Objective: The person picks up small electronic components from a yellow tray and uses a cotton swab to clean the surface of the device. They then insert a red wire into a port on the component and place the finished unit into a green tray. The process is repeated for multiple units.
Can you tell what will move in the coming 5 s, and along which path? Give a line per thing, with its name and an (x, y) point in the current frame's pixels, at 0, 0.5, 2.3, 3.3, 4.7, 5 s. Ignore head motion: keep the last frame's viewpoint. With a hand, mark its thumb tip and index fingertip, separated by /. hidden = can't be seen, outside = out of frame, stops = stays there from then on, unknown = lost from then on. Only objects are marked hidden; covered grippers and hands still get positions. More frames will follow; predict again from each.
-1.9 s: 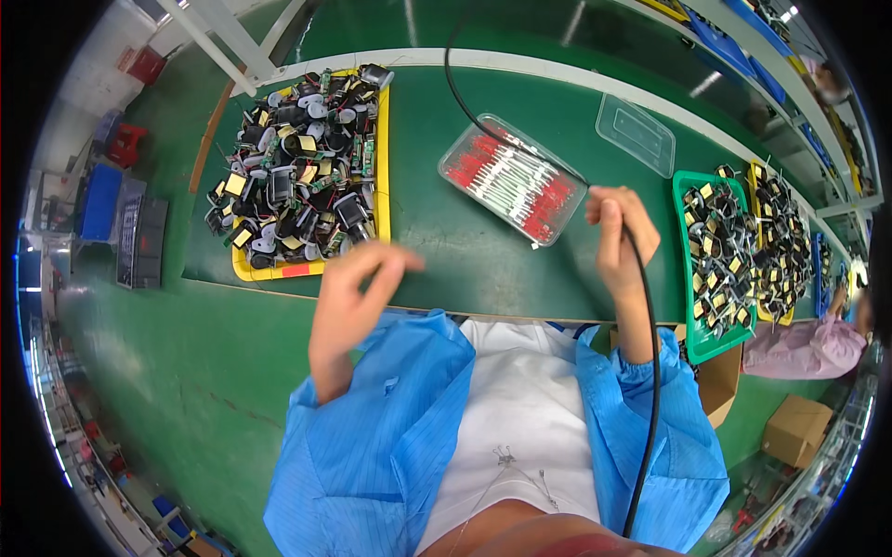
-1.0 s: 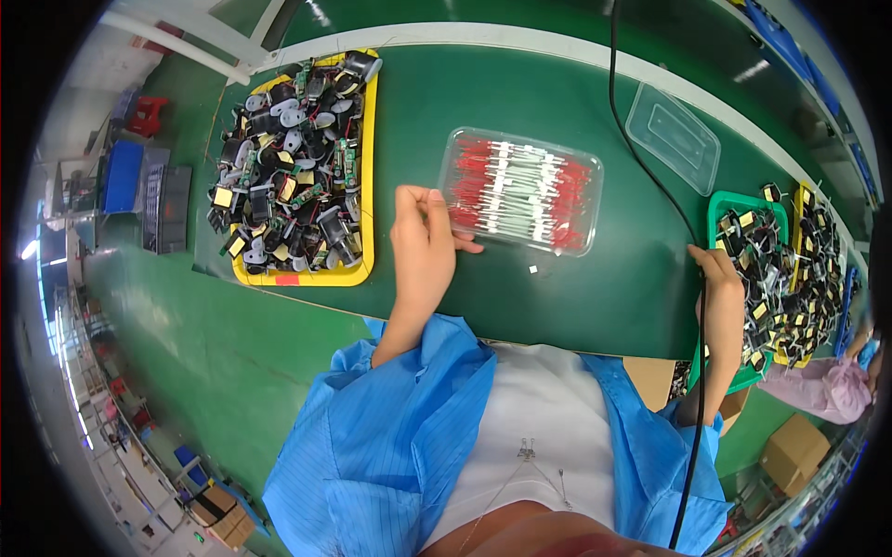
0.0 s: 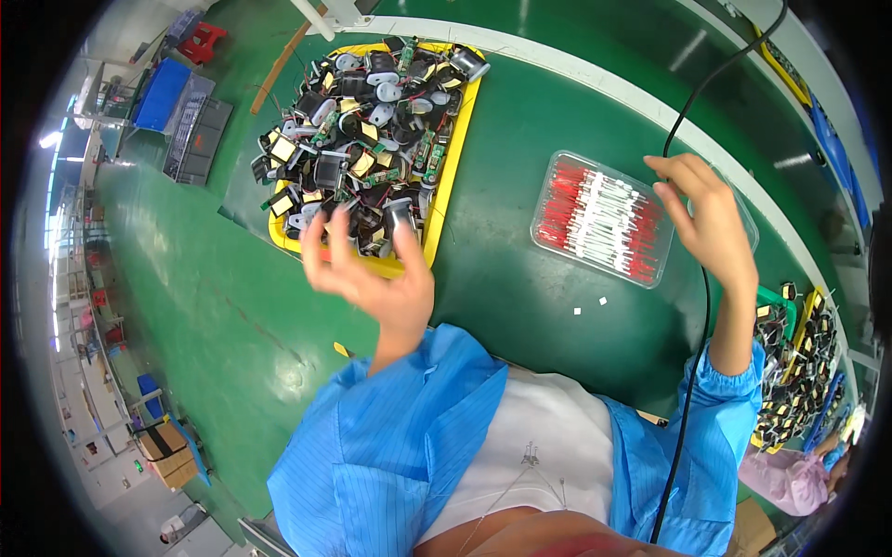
white stick with red wires: hidden hidden (697, 241) (638, 222) (637, 230) (644, 232)
left hand: (395, 222)/(330, 211) (327, 233)/(287, 236) (579, 196)/(600, 170) (594, 213)/(614, 204) (595, 218)/(599, 195) (597, 213)/(599, 191)
right hand: (666, 186)/(657, 165) (624, 186)/(621, 178) (689, 242)/(695, 230) (635, 230)/(638, 216) (627, 238)/(634, 218) (626, 231)/(628, 206)

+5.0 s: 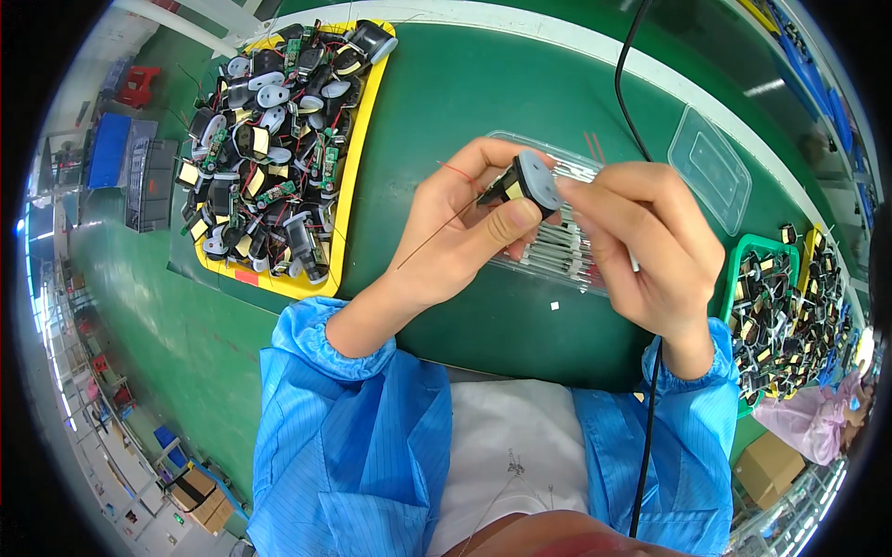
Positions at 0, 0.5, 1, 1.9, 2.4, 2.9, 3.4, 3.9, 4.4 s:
black component with gray cap: (528, 187) (529, 196) (519, 194) (531, 204) (524, 198) (526, 198) (529, 197) (529, 208) (532, 233)
white stick with red wires: (613, 216) (604, 237) (595, 258) (598, 267) (600, 273) (609, 226) (616, 171) (710, 210) (670, 240)
left hand: (539, 203)/(543, 164) (548, 219)/(544, 170) (539, 213)/(536, 175) (554, 227)/(545, 176) (546, 216)/(538, 175) (539, 213)/(544, 180) (553, 233)/(532, 162) (551, 248)/(534, 181) (554, 284)/(534, 203)
right hand: (587, 215)/(583, 185) (582, 229)/(582, 204) (576, 241)/(573, 206) (583, 225)/(582, 209) (569, 226)/(571, 210) (575, 226)/(578, 204) (603, 225)/(591, 194) (745, 227)/(715, 172) (650, 259)/(675, 221)

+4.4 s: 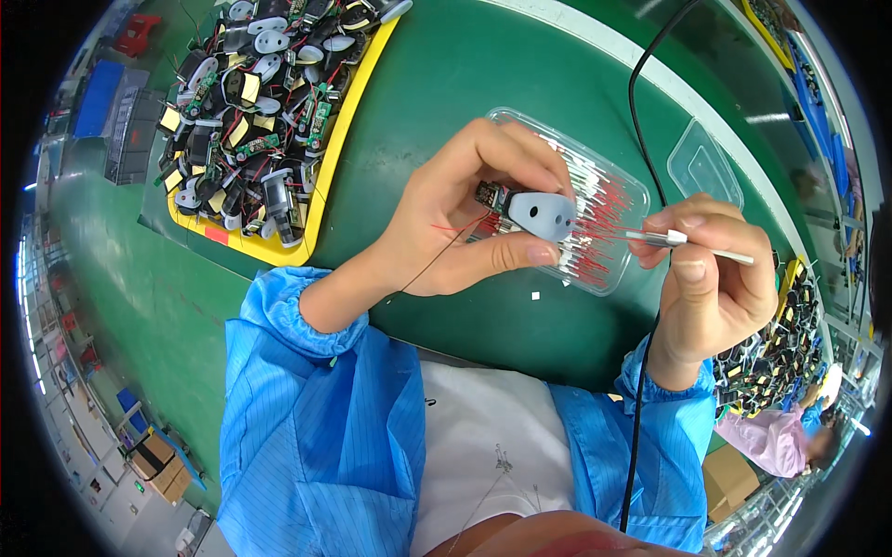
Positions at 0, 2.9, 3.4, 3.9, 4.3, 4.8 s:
black component with gray cap: (537, 213) hidden hidden hidden (578, 159) (558, 180)
white stick with red wires: (680, 241) hidden hidden hidden (760, 193) (727, 198)

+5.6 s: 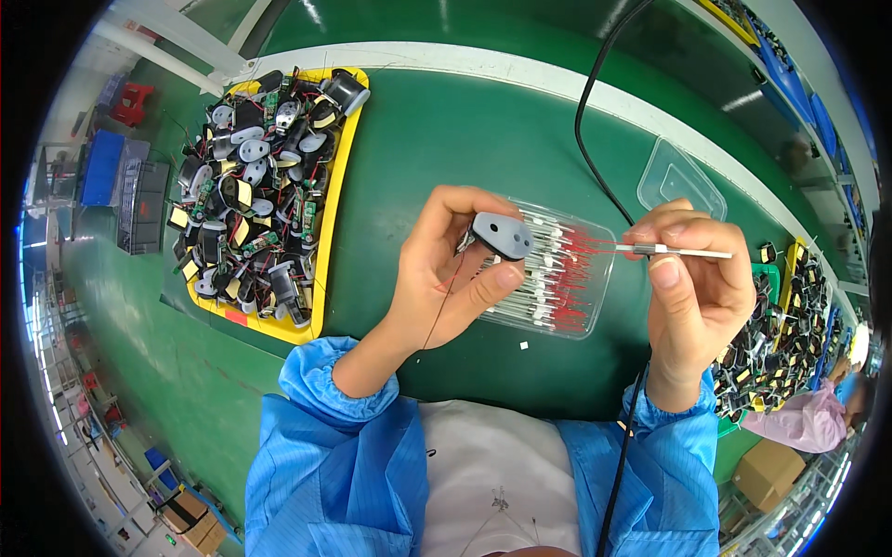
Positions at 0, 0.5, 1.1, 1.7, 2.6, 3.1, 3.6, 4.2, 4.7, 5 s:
black component with gray cap: (499, 237) (506, 253) (509, 258) (504, 258) (514, 264) (516, 274) (521, 258) (500, 241) (499, 252) (456, 302)
white stick with red wires: (665, 251) (635, 259) (616, 279) (595, 307) (571, 270) (569, 285) (576, 262) (653, 253) (646, 276) (580, 293)
left hand: (523, 273)/(501, 215) (533, 289)/(505, 225) (535, 297)/(512, 229) (525, 294)/(508, 232) (537, 303)/(520, 238) (535, 315)/(521, 250) (540, 291)/(519, 237) (521, 275)/(495, 215) (519, 286)/(500, 219) (492, 269)/(499, 276)
right hand: (646, 269)/(671, 238) (613, 274)/(637, 243) (593, 285)/(619, 262) (579, 308)/(607, 296) (563, 284)/(579, 255) (555, 288)/(564, 271) (546, 263)/(577, 259) (640, 262)/(666, 231) (636, 286)/(667, 259) (588, 307)/(601, 286)

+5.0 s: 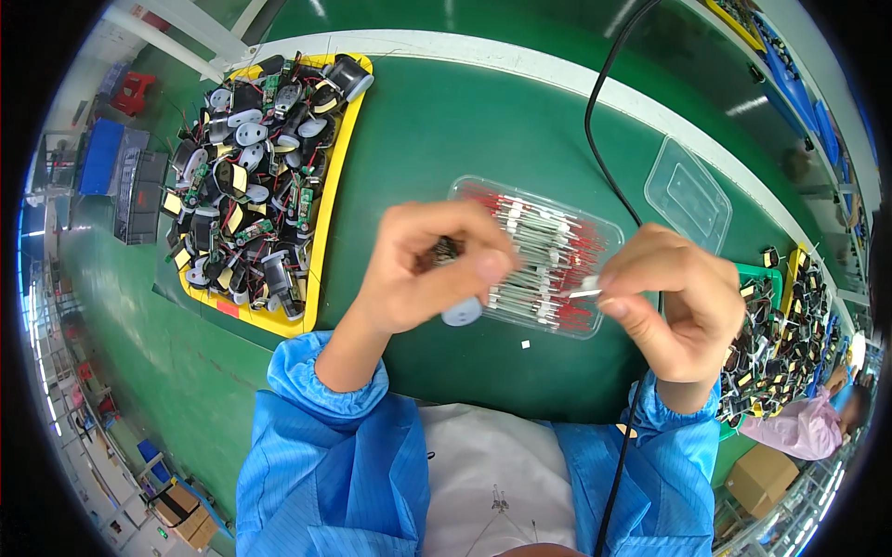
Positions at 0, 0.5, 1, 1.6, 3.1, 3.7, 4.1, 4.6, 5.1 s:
black component with gray cap: (459, 295) (474, 309) (476, 310) (520, 273) (515, 284) (507, 273) (504, 276) (513, 283) (513, 281)
white stick with red wires: (591, 288) (554, 278) (572, 276) (693, 273) (623, 332) (597, 349) (602, 330) (567, 330) (562, 302)
left hand: (498, 260)/(505, 268) (536, 316)/(533, 313) (531, 321)/(528, 322) (523, 341)/(537, 241) (530, 340)/(523, 257) (524, 327)/(518, 247) (518, 330)/(517, 251) (522, 338)/(528, 257) (527, 341)/(517, 257)
right hand: (599, 303)/(613, 281) (544, 303)/(544, 271) (561, 298)/(561, 281) (679, 290)/(691, 257) (572, 329)/(620, 311) (555, 336)/(602, 322) (568, 327)/(610, 310) (549, 320)/(577, 306) (557, 303)/(568, 286)

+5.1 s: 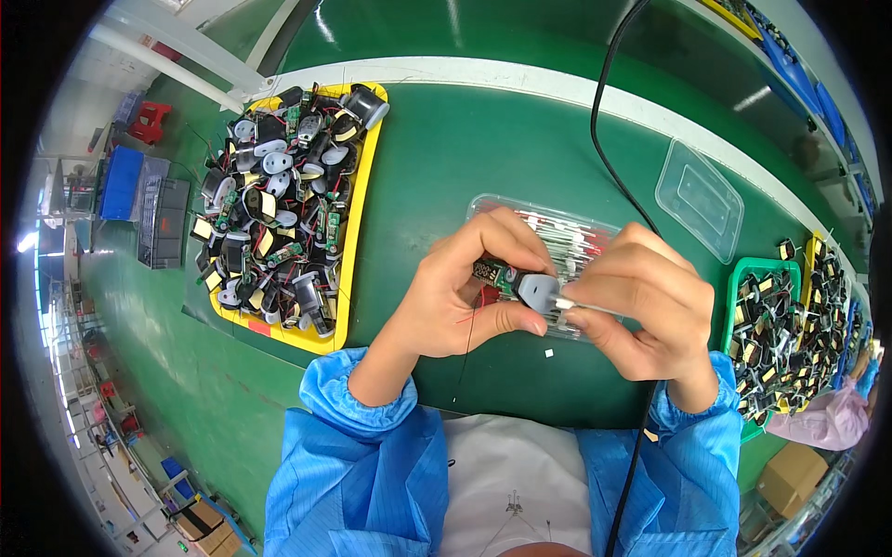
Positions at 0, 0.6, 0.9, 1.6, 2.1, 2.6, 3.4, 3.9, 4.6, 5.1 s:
black component with gray cap: (531, 290) (526, 276) (529, 270) (534, 260) (533, 275) (533, 278) (548, 252) (495, 31) (571, 45) (571, 45)
white stick with red wires: (577, 306) (572, 286) (570, 283) (584, 263) (585, 280) (583, 275) (600, 248) (524, 25) (595, 31) (595, 31)
black component with gray cap: (367, 106) (367, 106) (367, 106) (367, 106) (367, 106) (367, 106) (367, 106) (367, 106) (372, 105) (469, 180)
left hand: (547, 345)/(534, 267) (552, 328)/(529, 255) (557, 310)/(527, 255) (561, 302)/(536, 245) (559, 303)/(531, 253) (562, 305)/(531, 254) (545, 265)/(534, 231) (509, 21)/(481, 25) (365, 120)/(388, 93) (478, 194)/(447, 152)
right hand: (573, 308)/(581, 291) (560, 293)/(572, 275) (560, 289)/(571, 272) (567, 269)/(579, 245) (567, 282)/(575, 266) (565, 283)/(571, 267) (553, 287)/(567, 227) (625, 231)/(628, 218) (601, 234)/(608, 227) (568, 253)/(575, 249)

